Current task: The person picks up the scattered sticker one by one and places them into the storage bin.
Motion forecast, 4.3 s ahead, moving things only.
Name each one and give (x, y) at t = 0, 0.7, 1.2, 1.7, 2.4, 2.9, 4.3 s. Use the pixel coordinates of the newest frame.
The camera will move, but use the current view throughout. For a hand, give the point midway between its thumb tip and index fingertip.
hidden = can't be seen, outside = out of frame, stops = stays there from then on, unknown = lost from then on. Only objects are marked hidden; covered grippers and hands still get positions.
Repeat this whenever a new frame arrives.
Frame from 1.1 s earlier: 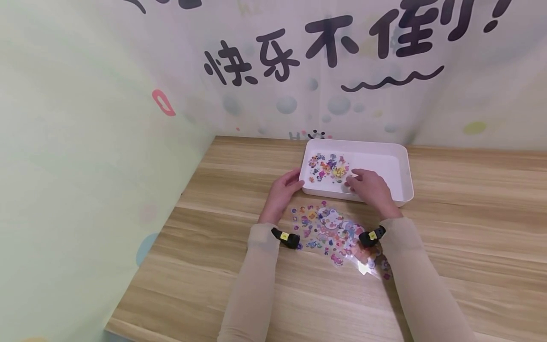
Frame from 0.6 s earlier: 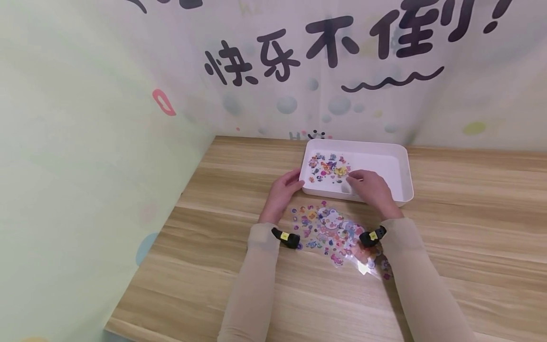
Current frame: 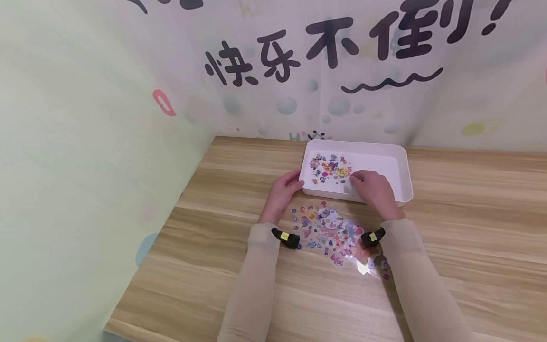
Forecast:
right hand: (350, 178) (352, 176) (350, 174) (356, 181) (351, 195) (337, 210) (339, 226)

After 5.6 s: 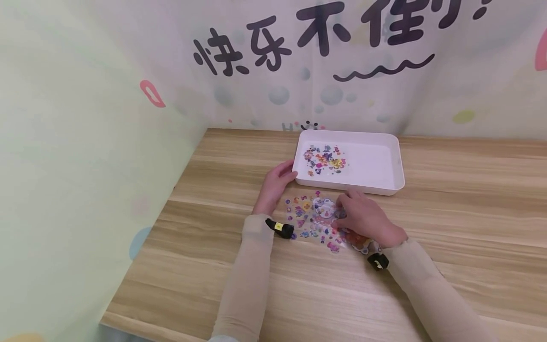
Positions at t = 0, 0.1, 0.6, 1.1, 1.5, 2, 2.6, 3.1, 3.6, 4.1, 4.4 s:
clear sheet of small purple and blue stickers: (327, 222) (326, 222) (328, 224) (328, 223) (326, 222) (327, 220) (330, 211) (333, 198) (336, 184) (338, 173) (339, 166)
right hand: (334, 217) (334, 216) (338, 207) (340, 208) (341, 206) (342, 200) (347, 190) (357, 180) (363, 174) (367, 170) (368, 166)

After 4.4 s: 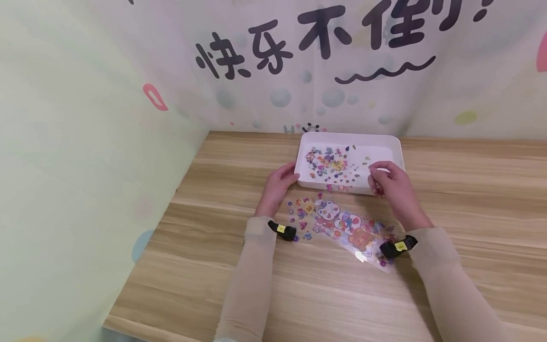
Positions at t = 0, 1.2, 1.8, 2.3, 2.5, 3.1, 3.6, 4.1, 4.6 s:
clear sheet of small purple and blue stickers: (341, 168) (334, 150) (330, 151) (329, 155) (328, 156) (328, 161) (327, 163) (326, 162) (323, 162)
right hand: (370, 167) (359, 155) (354, 153) (348, 159) (346, 160) (347, 162) (342, 168) (340, 168) (335, 171)

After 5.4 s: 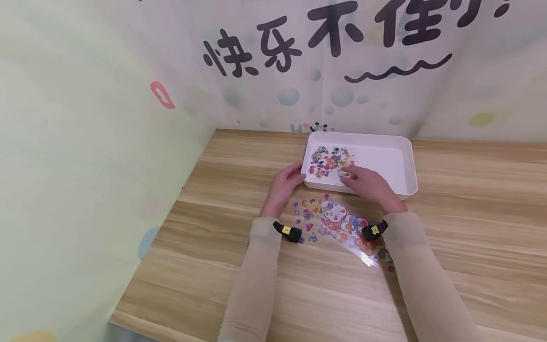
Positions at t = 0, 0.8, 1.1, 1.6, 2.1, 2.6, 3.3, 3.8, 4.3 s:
right hand: (340, 175) (346, 163) (350, 161) (354, 170) (353, 192) (349, 204) (346, 221) stops

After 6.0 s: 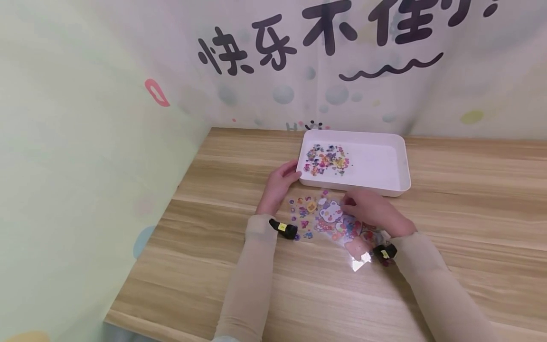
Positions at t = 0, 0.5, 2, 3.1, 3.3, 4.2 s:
clear sticker sheet with orange bear and white bunny: (344, 228) (344, 227) (337, 202) (344, 175) (344, 170) (344, 155)
right hand: (340, 207) (341, 205) (350, 187) (367, 167) (368, 166) (364, 163)

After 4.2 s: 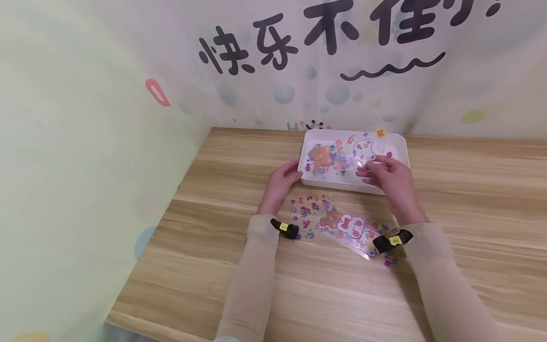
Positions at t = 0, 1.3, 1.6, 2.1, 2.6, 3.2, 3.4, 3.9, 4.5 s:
clear sticker sheet with orange bear and white bunny: (345, 155) (342, 145) (341, 142) (339, 145) (336, 149) (334, 157) stops
right hand: (365, 162) (358, 154) (358, 150) (354, 152) (349, 156) (345, 162) (345, 165) (345, 170) (346, 173)

